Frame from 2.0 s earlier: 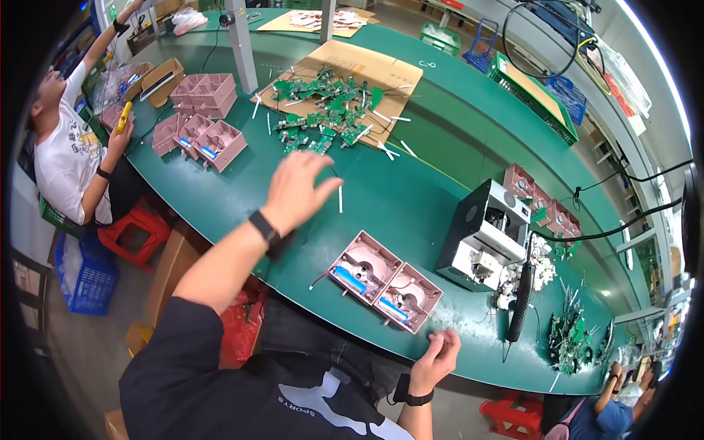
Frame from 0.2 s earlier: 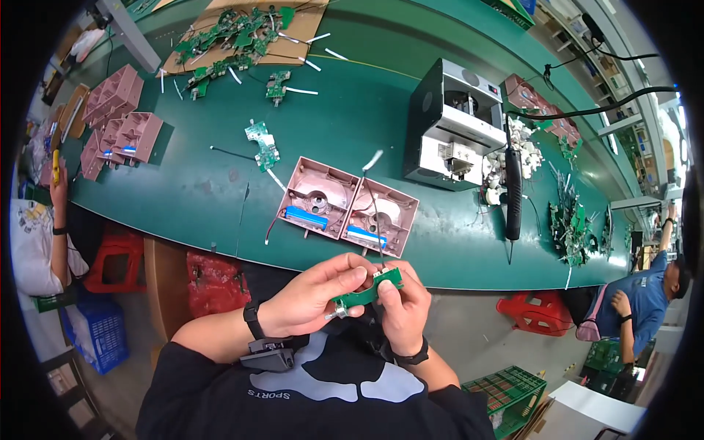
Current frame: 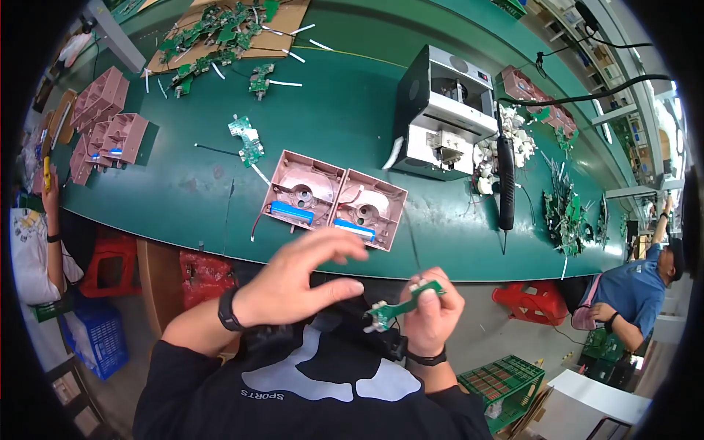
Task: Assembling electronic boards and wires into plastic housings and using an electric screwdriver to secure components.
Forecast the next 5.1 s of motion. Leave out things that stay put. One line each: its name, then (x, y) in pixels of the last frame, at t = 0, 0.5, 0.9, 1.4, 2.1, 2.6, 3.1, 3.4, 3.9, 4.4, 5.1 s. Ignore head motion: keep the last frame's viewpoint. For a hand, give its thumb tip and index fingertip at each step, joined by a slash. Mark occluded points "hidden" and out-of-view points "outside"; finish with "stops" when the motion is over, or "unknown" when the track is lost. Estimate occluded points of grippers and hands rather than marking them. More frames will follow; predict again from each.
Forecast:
pink plastic housing with blue battery: (368, 209) (373, 214) (377, 217) (382, 216) (393, 230) (400, 259) (395, 218) (392, 210) stops
green circuit board with knob: (403, 304) (408, 346) (411, 344) (409, 331) (375, 301) (365, 318) (382, 267) (386, 256) stops
green circuit board with knob: (246, 141) (246, 141) (246, 141) (246, 141) (246, 141) (246, 141) (246, 141) (246, 141) (246, 141) (195, 122) (360, 274)
left hand: (354, 297)/(365, 257) (346, 229)/(394, 178) (349, 233)/(396, 182) (352, 243)/(398, 191) (351, 271)/(378, 249) (361, 296)/(387, 273) (374, 250)/(387, 233) (370, 240)/(386, 216) (237, 126)/(226, 105) (196, 124)/(184, 112) (338, 286)/(334, 262)
right hand: (421, 290)/(411, 279) (414, 332)/(402, 330) (418, 330)/(404, 329) (422, 315)/(409, 314) (378, 295)/(378, 279) (392, 256)/(398, 242) (380, 273)/(384, 267) (375, 287)/(388, 290) (336, 325)/(355, 320) (332, 311)/(343, 291) (350, 303)/(358, 294)

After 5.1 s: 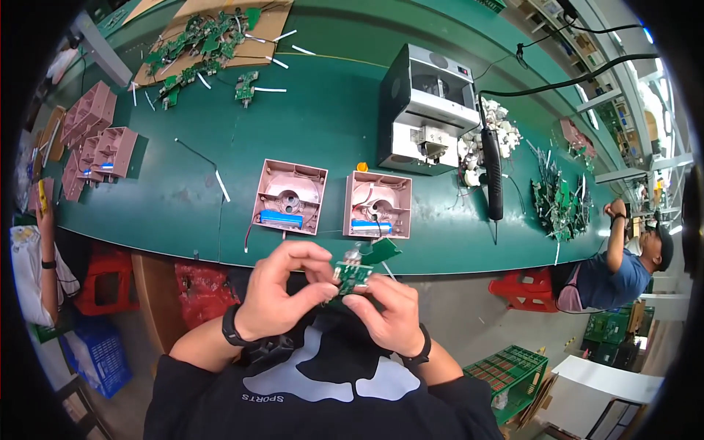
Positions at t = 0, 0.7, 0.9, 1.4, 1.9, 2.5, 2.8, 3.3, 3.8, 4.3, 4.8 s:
green circuit board with knob: (352, 272) (377, 284) (386, 285) (364, 276) (341, 280) (353, 271) (350, 275) (359, 276) (333, 278) (362, 259) (372, 264)
black wire with white strip: (213, 168) (213, 168) (213, 168) (213, 168) (213, 168) (228, 153) (216, 163) (240, 187) (290, 235) (315, 237) (451, 207)
small yellow piece: (362, 167) (341, 156) (339, 155) outside stops
left hand: (332, 285)/(326, 262) (362, 162)/(350, 157) (351, 154)/(340, 148) (231, 134)/(215, 141) (210, 175)/(208, 159) (196, 152)/(198, 150) (184, 162)/(186, 159) (203, 144)/(202, 138) (297, 229)/(314, 219) (355, 244)/(367, 209) (379, 261)/(382, 226)
right hand: (345, 301)/(352, 292) (375, 300)/(382, 297) (385, 301)/(391, 297) (367, 294)/(373, 290) (337, 297)/(346, 292) (359, 278)/(354, 286) (362, 280)/(353, 287) (359, 291)/(355, 299) (334, 296)/(341, 288) (393, 266)/(382, 260) (562, 230)/(547, 211)

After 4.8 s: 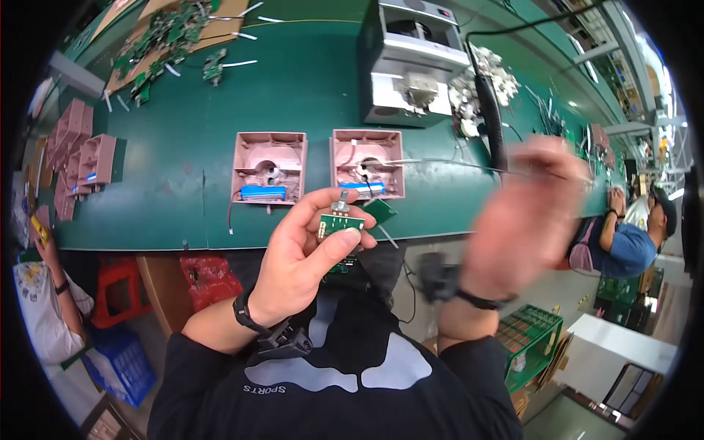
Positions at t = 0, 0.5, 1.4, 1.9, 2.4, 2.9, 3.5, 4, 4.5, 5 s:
pink plastic housing with blue battery: (269, 168) (269, 168) (269, 168) (269, 168) (269, 168) (269, 168) (269, 168) (269, 168) (273, 168) (236, 144)
green circuit board with knob: (341, 236) (333, 202) (344, 214) (364, 234) (364, 240) (363, 239) (284, 218) (346, 251) (320, 320) (289, 332)
black wire with white strip: (429, 162) hidden hidden hidden hidden hidden (448, 235) (489, 242) (326, 200) (265, 212)
left hand: (346, 233)/(349, 191) (323, 182)/(329, 153) (337, 238)/(352, 205) (338, 255)/(359, 218) (335, 255)/(365, 221) (332, 259)/(364, 223) (283, 248)/(287, 208) (282, 263)/(290, 204) (262, 199)/(277, 122) (236, 184)/(243, 109)
right hand: (572, 184)/(551, 159) (373, 246)/(365, 244) (414, 229)/(408, 229) (380, 244)/(381, 245) (379, 242)/(380, 241) (377, 243)/(374, 240) (366, 269)/(371, 248) (346, 258)/(336, 246) (318, 319)/(292, 292) (282, 327)/(260, 311)

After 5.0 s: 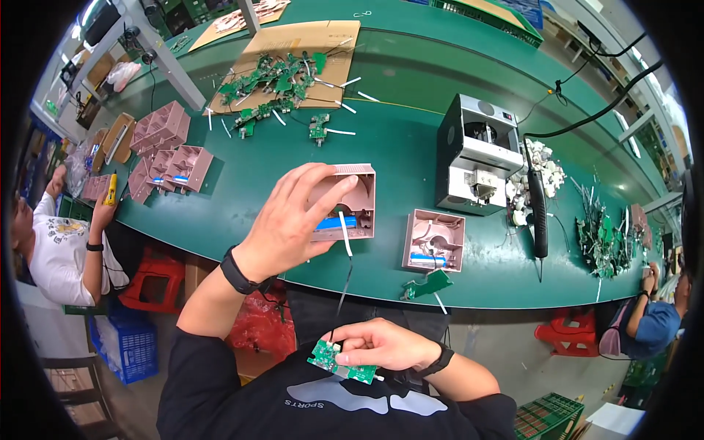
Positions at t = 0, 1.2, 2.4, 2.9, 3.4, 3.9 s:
pink plastic housing with blue battery: (340, 202) (359, 202) (348, 211) (348, 234) (374, 227) (376, 231)
green circuit board with knob: (343, 363) (335, 348) (341, 300) (333, 318) (364, 276) (374, 275)
black wire with white strip: (350, 262) (348, 255) (340, 250) (336, 269) (347, 278) (356, 285)
left hand: (328, 234)/(355, 178) (322, 241)/(369, 209) (318, 252)/(340, 232) (320, 272)/(342, 254) (352, 255)/(367, 242) (351, 262)/(375, 236)
right hand: (339, 358)/(320, 343) (325, 345)/(305, 332) (355, 292)/(348, 273) (347, 300)/(351, 276) (375, 305)/(380, 292) (519, 210)/(524, 199)

